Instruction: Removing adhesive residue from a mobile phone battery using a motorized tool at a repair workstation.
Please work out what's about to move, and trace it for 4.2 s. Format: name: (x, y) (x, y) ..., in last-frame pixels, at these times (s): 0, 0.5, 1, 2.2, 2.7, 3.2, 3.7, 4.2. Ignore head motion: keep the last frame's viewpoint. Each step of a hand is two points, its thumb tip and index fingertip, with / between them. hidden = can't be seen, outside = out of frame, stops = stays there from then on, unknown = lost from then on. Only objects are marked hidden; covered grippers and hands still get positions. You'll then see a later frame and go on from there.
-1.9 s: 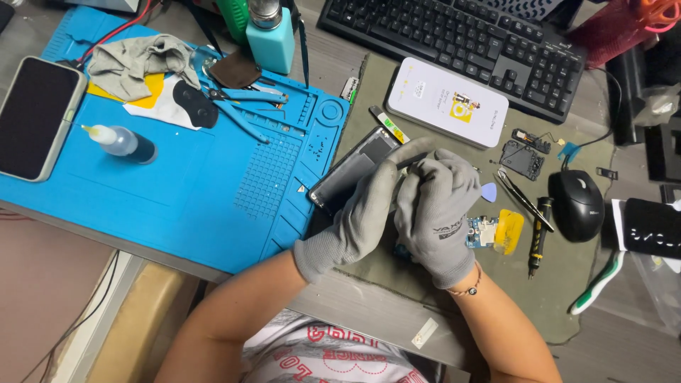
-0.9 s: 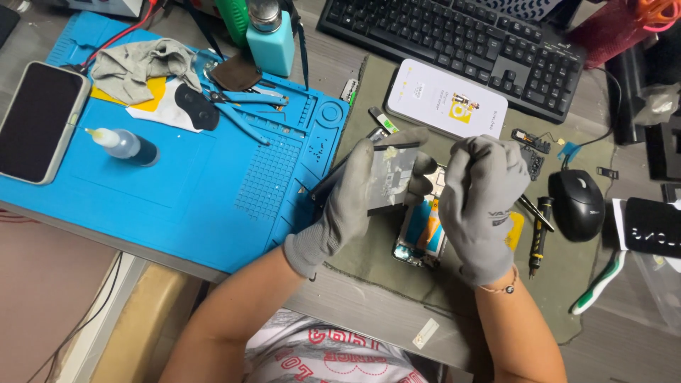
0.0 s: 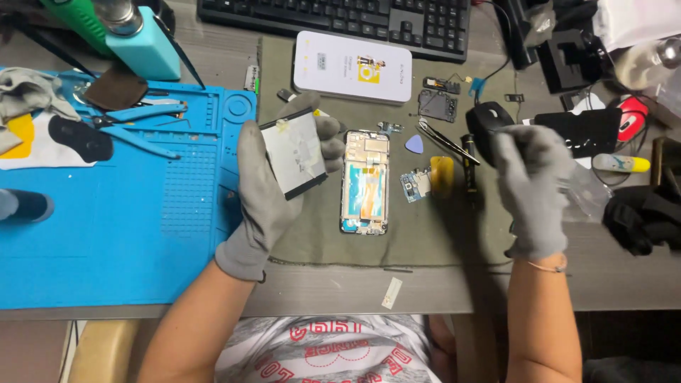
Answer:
silver phone battery with black ends: (294, 153) (307, 159) (315, 164) (325, 170) (323, 168) (323, 169) (320, 166) (291, 151)
black curved tweezers: (447, 141) (432, 132) (394, 112) (328, 143) (339, 145) (347, 141) (394, 110) (400, 116)
small yellowish scrap of adhesive tape: (283, 126) (294, 130) (300, 139) (320, 147) (317, 146) (326, 140) (383, 101) (384, 104)
left hand: (251, 120)/(314, 100) (269, 122)/(330, 111) (276, 123)/(340, 120) (320, 165)/(341, 126) (297, 131)/(350, 124) (297, 130)/(353, 125) (281, 125)/(348, 126) (237, 111)/(313, 101)
right hand: (505, 136)/(503, 136) (447, 140)/(448, 140) (421, 125)/(409, 89) (350, 149)/(338, 130) (359, 144)/(345, 136) (381, 138)/(356, 126) (414, 106)/(401, 97) (406, 109)/(400, 100)

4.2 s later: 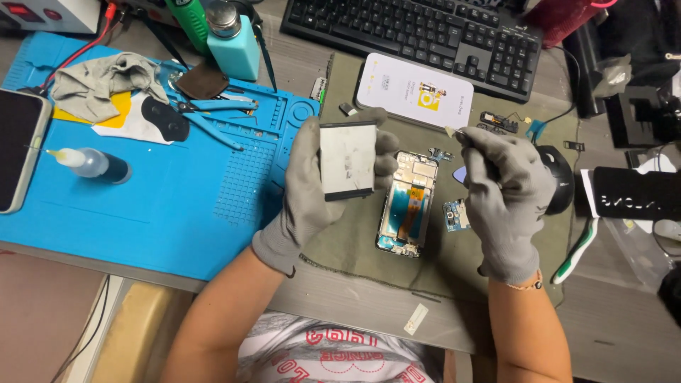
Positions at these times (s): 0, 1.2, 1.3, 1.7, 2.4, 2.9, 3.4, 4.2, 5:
silver phone battery with black ends: (348, 161) (263, 190) (267, 200) stops
black curved tweezers: (468, 145) (432, 149) (427, 154) (421, 161) (387, 183) (369, 190) (355, 195) (204, 269) (161, 263)
small yellowish scrap of adhesive tape: (450, 131) (413, 140) (407, 142) (400, 148) hidden hidden hidden (168, 258) (128, 249)
left hand: (313, 116)/(384, 117) (232, 151)/(256, 169) (236, 159)/(256, 165) (241, 175)/(245, 173) (377, 191)/(386, 173) (224, 179)/(239, 175) (24, 215)/(169, 165) (147, 271)/(119, 169) (110, 257)/(91, 175)
right hand: (471, 138)/(468, 129) (430, 153)/(420, 128) (427, 157)/(415, 134) (418, 162)/(409, 138) (411, 206)/(390, 176) (421, 195)/(411, 168) (373, 210)/(356, 181) (213, 272)/(197, 273) (165, 268)/(154, 263)

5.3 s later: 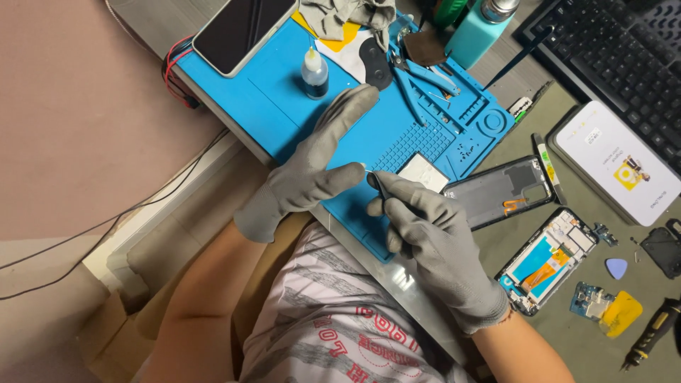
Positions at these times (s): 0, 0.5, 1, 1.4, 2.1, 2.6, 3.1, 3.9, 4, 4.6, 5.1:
black curved tweezers: (383, 191) (406, 185) (364, 154) (366, 154) (374, 154) (390, 148) (373, 152) (392, 143) (403, 134) (379, 145) (373, 157)
small yellowish scrap of adhesive tape: (364, 167) (377, 151) (353, 154) (353, 154) (362, 157) (359, 158) (362, 156) (380, 147) (390, 137) (363, 152) hidden
left hand: (361, 167)/(373, 92) (353, 157)/(364, 97) (321, 180)/(344, 144) (347, 187)/(358, 152) (352, 194)/(364, 149) (360, 183)/(362, 149) (350, 188)/(363, 155) (351, 171)/(356, 145) (351, 171)/(356, 145) (372, 195)/(369, 140) (357, 161)/(359, 149)
right hand: (395, 200)/(373, 180) (403, 187)/(389, 165) (391, 171)/(371, 156) (414, 183)/(403, 161) (388, 173)/(383, 155) (409, 174)/(393, 152) (390, 170)/(382, 153) (406, 155)/(407, 148) (419, 152)/(412, 147) (389, 161)/(391, 147) (385, 169)/(386, 151)

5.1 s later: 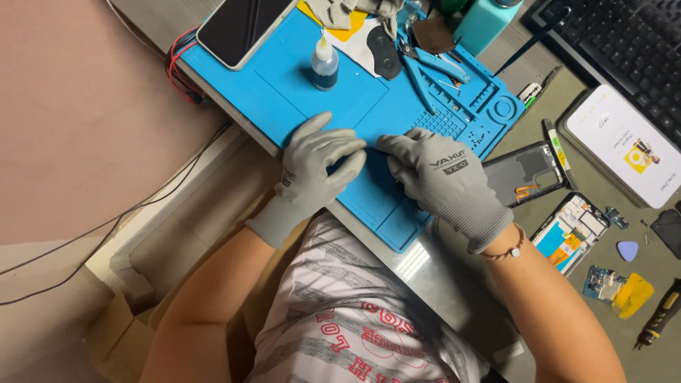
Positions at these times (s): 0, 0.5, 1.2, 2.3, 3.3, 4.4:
silver phone battery with black ends: (419, 180) (419, 180) (419, 180) (419, 180) (442, 173) (496, 149)
black curved tweezers: (378, 148) (415, 145) (448, 165) (545, 198) (638, 188) outside
left hand: (362, 153)/(364, 141) (351, 151)/(363, 117) (326, 180)/(346, 136) (446, 212)/(412, 159) (479, 178)/(463, 179) (535, 145)/(563, 152)
right hand: (391, 160)/(391, 142) (426, 158)/(414, 135) (447, 171)/(439, 152) (549, 197)/(524, 179) (620, 202)/(653, 160) outside

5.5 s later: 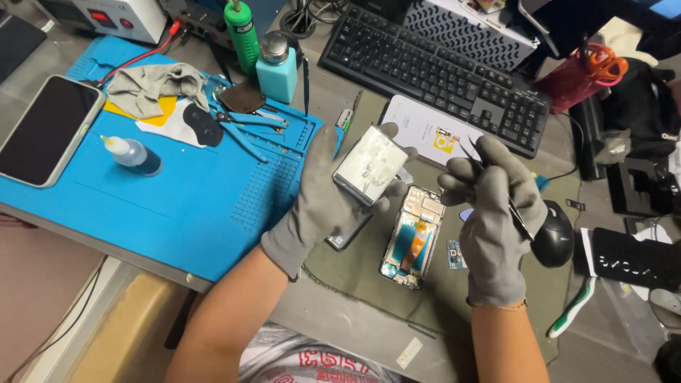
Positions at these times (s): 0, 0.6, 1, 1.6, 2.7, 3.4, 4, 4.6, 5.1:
silver phone battery with black ends: (370, 166) (366, 165) (371, 169) (371, 170) (374, 174) (373, 174) (373, 174) (377, 179) (379, 180)
black curved tweezers: (500, 191) (441, 215) (434, 227) (431, 233) (434, 234) (429, 236) (430, 235) (432, 239) (414, 234)
left hand: (329, 128)/(394, 130) (351, 143)/(386, 130) (346, 144)/(387, 132) (342, 148)/(384, 130) (362, 160)/(386, 139) (346, 154)/(386, 135) (382, 174)/(386, 138) (390, 182)/(392, 143) (366, 159)/(393, 142)
right hand: (499, 171)/(486, 146) (401, 196)/(415, 212) (393, 205)/(399, 203) (420, 230)/(405, 206) (396, 211)/(403, 213) (393, 215)/(379, 209) (395, 211)/(387, 216) (405, 205)/(418, 227) (403, 213)/(400, 215)

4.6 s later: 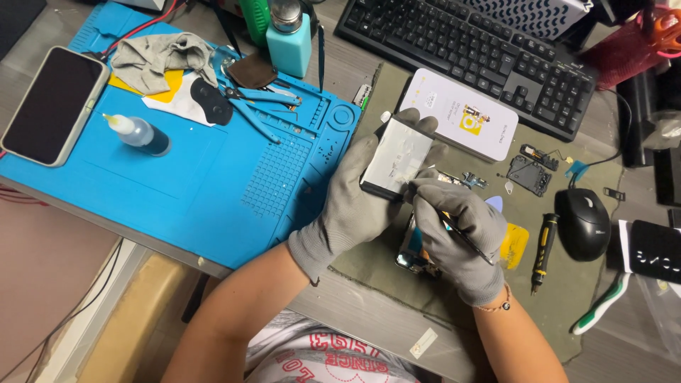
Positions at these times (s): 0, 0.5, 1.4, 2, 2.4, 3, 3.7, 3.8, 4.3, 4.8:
silver phone battery with black ends: (397, 159) (399, 160) (394, 158) (254, 123) (65, 163) (82, 168) (289, 180) (344, 160) (395, 137) (397, 142)
black curved tweezers: (454, 227) (436, 221) (486, 223) (425, 227) (283, 244) (293, 255) (429, 231) (467, 226) (500, 194) (487, 188)
left hand: (412, 163)/(416, 118) (386, 136)/(416, 117) (378, 144)/(412, 116) (201, 103)/(243, 55) outside/(60, 86) outside/(83, 99) (264, 158)/(305, 123) (330, 151)/(356, 104) (373, 112)/(412, 91) (407, 142)/(416, 102)
right hand: (426, 188)/(440, 213) (425, 197)/(420, 200) (454, 183)/(444, 194) (388, 213)/(383, 228) (257, 234)/(262, 231) (267, 244)/(284, 259) (397, 200)/(389, 205) (433, 189)/(425, 207) (469, 166)/(487, 185) (454, 162)/(487, 178)

